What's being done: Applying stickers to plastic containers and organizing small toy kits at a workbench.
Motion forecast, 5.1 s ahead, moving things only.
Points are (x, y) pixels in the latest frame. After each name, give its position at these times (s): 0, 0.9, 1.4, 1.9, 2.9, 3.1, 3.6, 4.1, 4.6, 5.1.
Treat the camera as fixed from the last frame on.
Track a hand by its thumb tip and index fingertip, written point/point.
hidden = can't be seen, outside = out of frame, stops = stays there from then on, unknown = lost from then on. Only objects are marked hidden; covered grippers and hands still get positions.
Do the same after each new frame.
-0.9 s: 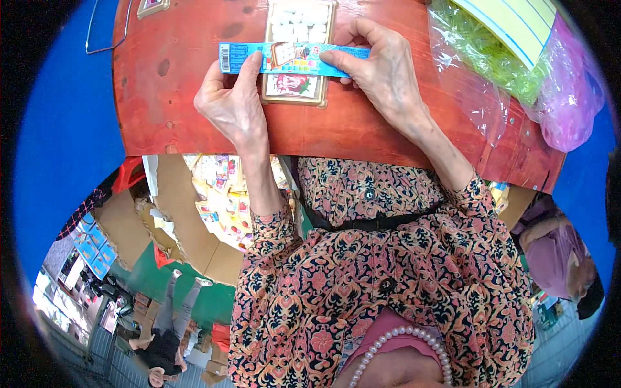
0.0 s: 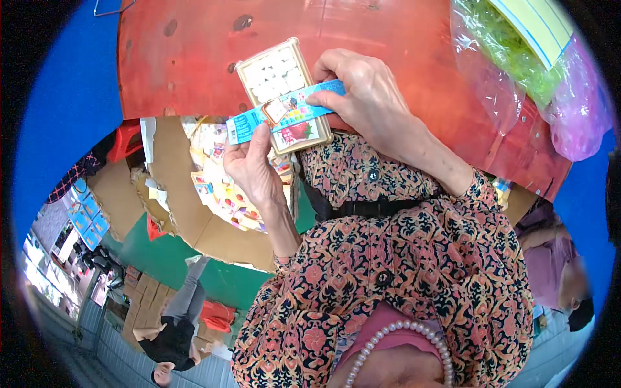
beige plastic toy kit container: (284, 97) (389, 124) (422, 188) (408, 183) (389, 185) (387, 173) (342, 81) (338, 79) (310, 108) (219, 167)
blue sticker strip: (286, 110) (289, 146) (369, 155) (385, 151) (363, 159) (361, 145) (352, 120) (352, 100) (316, 122) (224, 167)
left hand: (261, 121)/(251, 117) (290, 147)/(305, 124) (365, 163)/(376, 111) (379, 150)/(394, 106) (359, 111)/(361, 92) (347, 202)/(354, 127) (361, 122)/(358, 101) (348, 107)/(337, 71) (305, 120)/(292, 87) (218, 165)/(208, 158)
right hand: (318, 96)/(330, 79) (375, 121)/(360, 103) (410, 146)/(399, 135) (407, 145)/(402, 138) (385, 151)/(384, 148) (388, 141)/(385, 132) (375, 116)/(378, 96) (376, 94)/(372, 78) (335, 122)/(332, 107) (527, 47)/(546, 21)

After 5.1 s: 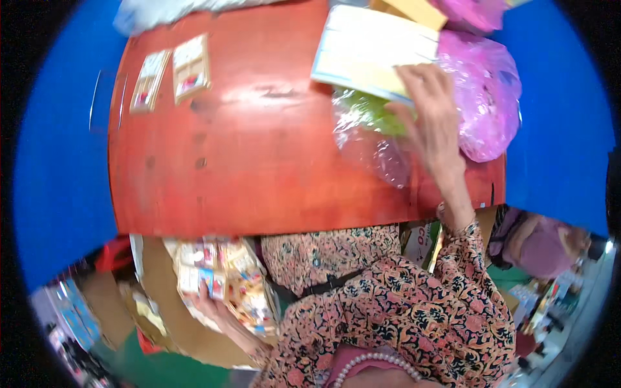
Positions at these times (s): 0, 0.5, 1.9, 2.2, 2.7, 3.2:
beige plastic toy kit container: (202, 281) (218, 282) hidden hidden hidden hidden
blue sticker strip: (206, 281) (227, 283) hidden hidden hidden hidden
pink and yellow sticker sheets with pale backing: (375, 53) (371, 53) (289, 114) (299, 123) (363, 106) (411, 94)
left hand: (201, 280)/(191, 274) (216, 285)/(211, 284) (245, 143)/(238, 120) (233, 141)/(235, 122) (270, 112)/(288, 112) (333, 102)/(353, 102)
right hand: (400, 105)/(402, 72) (403, 77)/(391, 62) (363, 106)/(351, 95) (368, 108)/(356, 93) (411, 62)/(407, 45) (353, 118)/(350, 99)

